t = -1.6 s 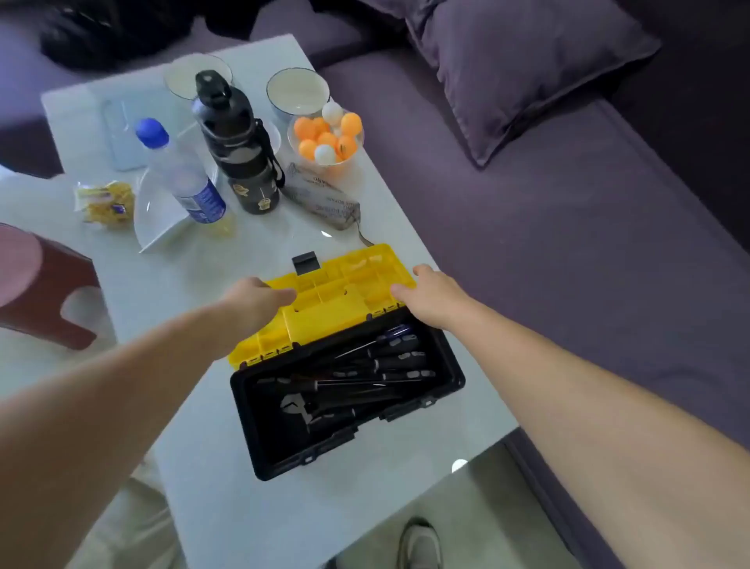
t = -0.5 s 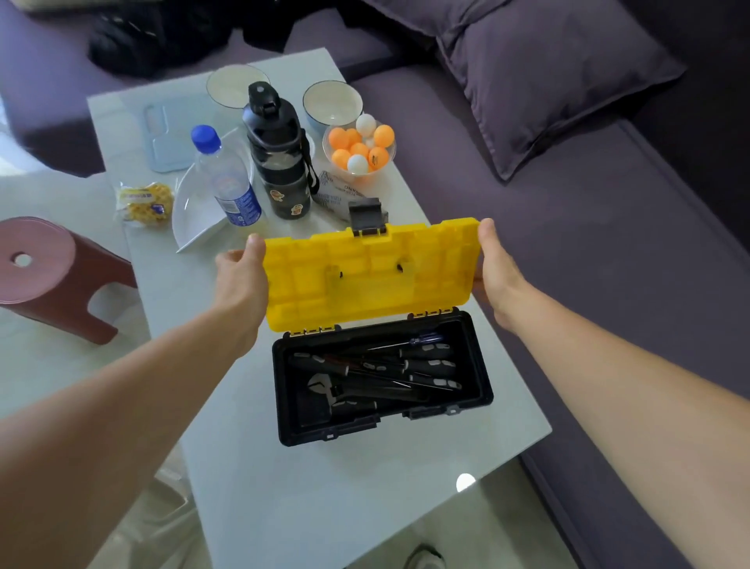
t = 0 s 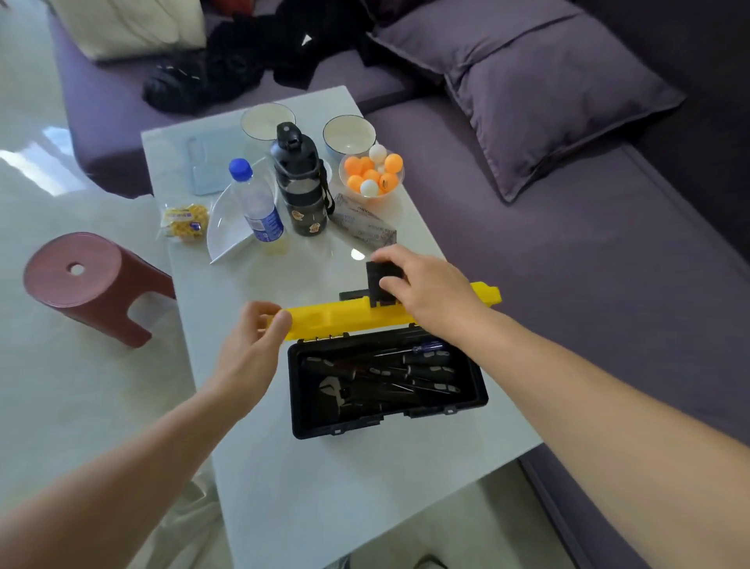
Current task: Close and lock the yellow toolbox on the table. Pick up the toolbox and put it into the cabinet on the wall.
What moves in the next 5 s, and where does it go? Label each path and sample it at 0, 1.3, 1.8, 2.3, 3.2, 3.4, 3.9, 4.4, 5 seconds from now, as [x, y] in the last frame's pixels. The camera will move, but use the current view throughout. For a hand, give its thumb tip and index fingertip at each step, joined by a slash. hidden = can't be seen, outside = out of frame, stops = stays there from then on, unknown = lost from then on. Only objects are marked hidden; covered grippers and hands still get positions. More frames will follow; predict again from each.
yellow and black toolbox: [387, 358] [384, 378] [382, 376] [383, 396] outside hidden hidden hidden hidden
left hand: [286, 311]/[288, 312] [385, 405]/[375, 327] [385, 366]/[379, 330] [403, 390]/[409, 393] unknown
right hand: [381, 277]/[374, 252] [432, 410]/[398, 405] [445, 405]/[409, 406] [475, 457]/[450, 462] unknown

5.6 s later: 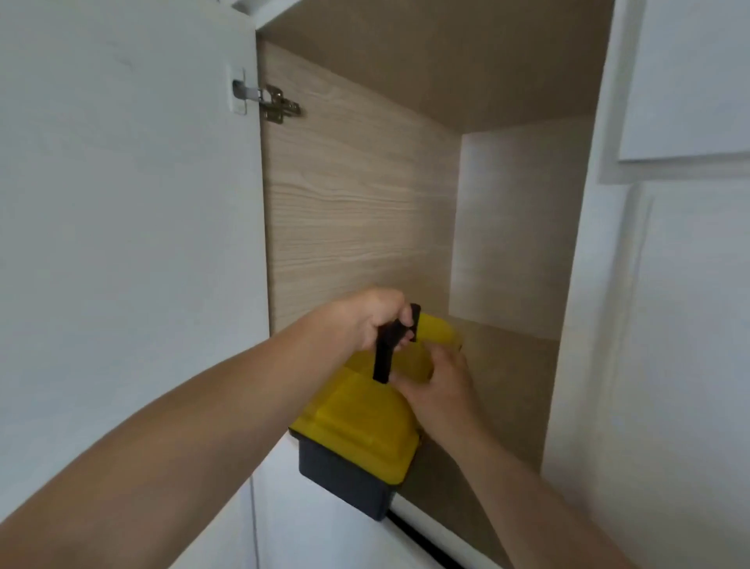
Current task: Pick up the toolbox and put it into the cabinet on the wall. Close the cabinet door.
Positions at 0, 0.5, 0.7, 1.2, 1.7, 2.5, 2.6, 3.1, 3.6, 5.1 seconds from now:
yellow and black toolbox: [373, 411] [419, 398] [417, 395] [431, 383] [456, 365] [450, 356] [450, 356] [450, 356] [450, 356] hidden
white cabinet door: [129, 223] [129, 223] [129, 223] [129, 223] [129, 223] [129, 223] [129, 223] [26, 224] outside [403, 238]
left hand: [405, 326]/[408, 331] [417, 320]/[420, 321] [398, 334]/[403, 331] [379, 382]/[390, 343] [405, 364]/[408, 331] [128, 447]/[121, 409] outside outside outside [472, 509]/[478, 382]
right hand: [388, 366]/[411, 341] [417, 344]/[440, 336] [382, 370]/[405, 346] [388, 381]/[404, 348] [425, 367]/[430, 335] [254, 447]/[261, 369] [157, 469]/[165, 379] outside outside [498, 323]/[473, 258]

